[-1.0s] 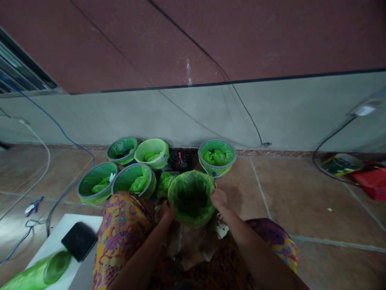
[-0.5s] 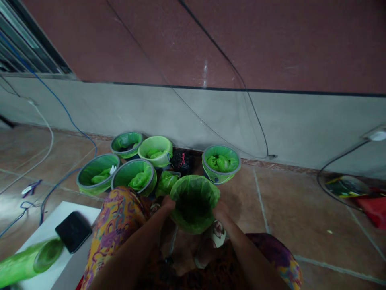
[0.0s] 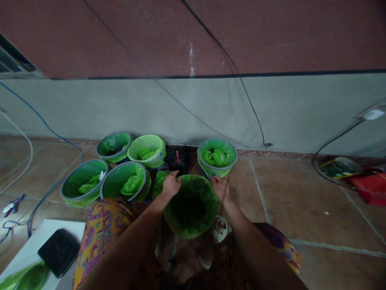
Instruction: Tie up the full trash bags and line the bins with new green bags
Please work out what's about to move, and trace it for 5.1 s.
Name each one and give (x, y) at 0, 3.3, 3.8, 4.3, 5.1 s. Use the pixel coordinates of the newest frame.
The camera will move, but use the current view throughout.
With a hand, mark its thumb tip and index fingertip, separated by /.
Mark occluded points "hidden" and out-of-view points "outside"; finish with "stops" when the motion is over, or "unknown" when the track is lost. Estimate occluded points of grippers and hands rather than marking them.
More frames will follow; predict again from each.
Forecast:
black trash bin: (191, 209) (195, 201) (192, 205) (193, 208) (191, 202)
empty green bin liner: (191, 206) (195, 198) (192, 203) (192, 206) (191, 199)
left hand: (180, 178)/(178, 172) (181, 181)/(176, 168) (189, 174)/(191, 172) (184, 178)/(185, 179) (180, 175)/(179, 166)
right hand: (213, 178)/(211, 178) (217, 189)/(215, 189) (207, 177)/(208, 172) (206, 182)/(205, 182) (212, 193)/(214, 190)

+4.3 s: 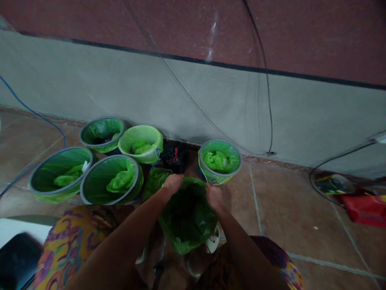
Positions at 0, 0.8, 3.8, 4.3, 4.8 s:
black trash bin: (189, 218) (189, 211) (187, 209) (189, 212) (189, 212)
empty green bin liner: (189, 215) (189, 208) (187, 206) (188, 210) (188, 210)
gray bin rim ring: (220, 158) (220, 158) (220, 158) (220, 158) (228, 164)
left hand: (182, 181)/(182, 181) (177, 179)/(178, 167) (175, 216)/(175, 214) (181, 170)/(172, 162) (214, 165)/(212, 164)
right hand: (206, 188)/(204, 188) (211, 202)/(214, 198) unknown

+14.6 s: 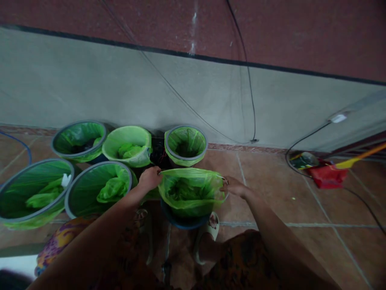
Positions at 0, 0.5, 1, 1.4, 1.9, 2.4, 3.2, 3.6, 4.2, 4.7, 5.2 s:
filled green drawstring bag: (191, 191) (190, 191) (189, 191) (188, 191) (190, 192) (190, 191) (190, 190) (190, 191) (188, 188) (185, 197) (183, 196)
left hand: (161, 175)/(161, 174) (161, 169)/(162, 169) (164, 168)/(163, 167) (166, 170)/(166, 169) (167, 171)/(168, 171) (167, 172)/(167, 172) (167, 170)/(168, 169) (169, 170)/(168, 170) (167, 168)/(168, 167) (184, 167)/(188, 159) (181, 162)/(185, 154)
right hand: (221, 190)/(218, 185) (225, 176)/(228, 180) (220, 195)/(220, 189) (219, 197)/(215, 192) (221, 199)/(224, 199) (219, 190)/(224, 191) (233, 193)/(233, 194) (230, 198)/(230, 198) (219, 182)/(221, 184) (202, 160)/(202, 164) (182, 165)/(183, 173)

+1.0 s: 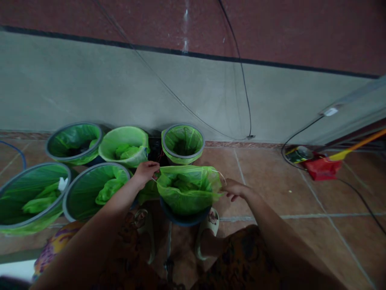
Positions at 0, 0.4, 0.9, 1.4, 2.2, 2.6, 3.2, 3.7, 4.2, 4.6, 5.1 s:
filled green drawstring bag: (188, 188) (187, 189) (189, 190) (188, 189) (189, 188) (188, 189) (186, 186) (183, 195) (181, 194) (184, 195) (185, 198)
left hand: (162, 167)/(161, 167) (164, 169)/(164, 168) (164, 171)/(166, 170) (165, 171)/(165, 171) (165, 169)/(165, 168) (166, 169)/(166, 170) (164, 167)/(166, 166) (181, 165)/(185, 156) (178, 160)/(182, 153) (188, 174)/(190, 180) (196, 188)/(195, 195)
right hand: (218, 191)/(218, 186) (217, 194)/(213, 189) (220, 195)/(222, 195) (217, 187)/(222, 187) (230, 189)/(231, 190) (228, 194)/(228, 194) (217, 179)/(219, 181) (198, 157)/(199, 161) (179, 163)/(180, 172) (196, 148)/(195, 154) (186, 146)/(182, 150)

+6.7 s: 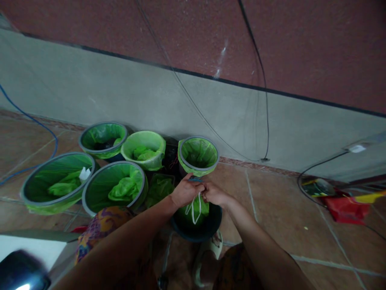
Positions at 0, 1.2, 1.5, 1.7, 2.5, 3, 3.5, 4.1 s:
left hand: (200, 192)/(201, 193) (198, 187)/(196, 189) (199, 189)/(198, 191) (200, 190)/(198, 191) (199, 190)/(193, 196) (205, 186)/(201, 189) (205, 190)/(203, 194) (203, 187)/(202, 185)
right hand: (202, 197)/(196, 194) (203, 178)/(203, 181) (201, 196)/(198, 191) (201, 192)/(199, 192) (205, 192)/(207, 198) (204, 191)/(209, 196) (208, 173)/(202, 175) (201, 189)/(203, 193)

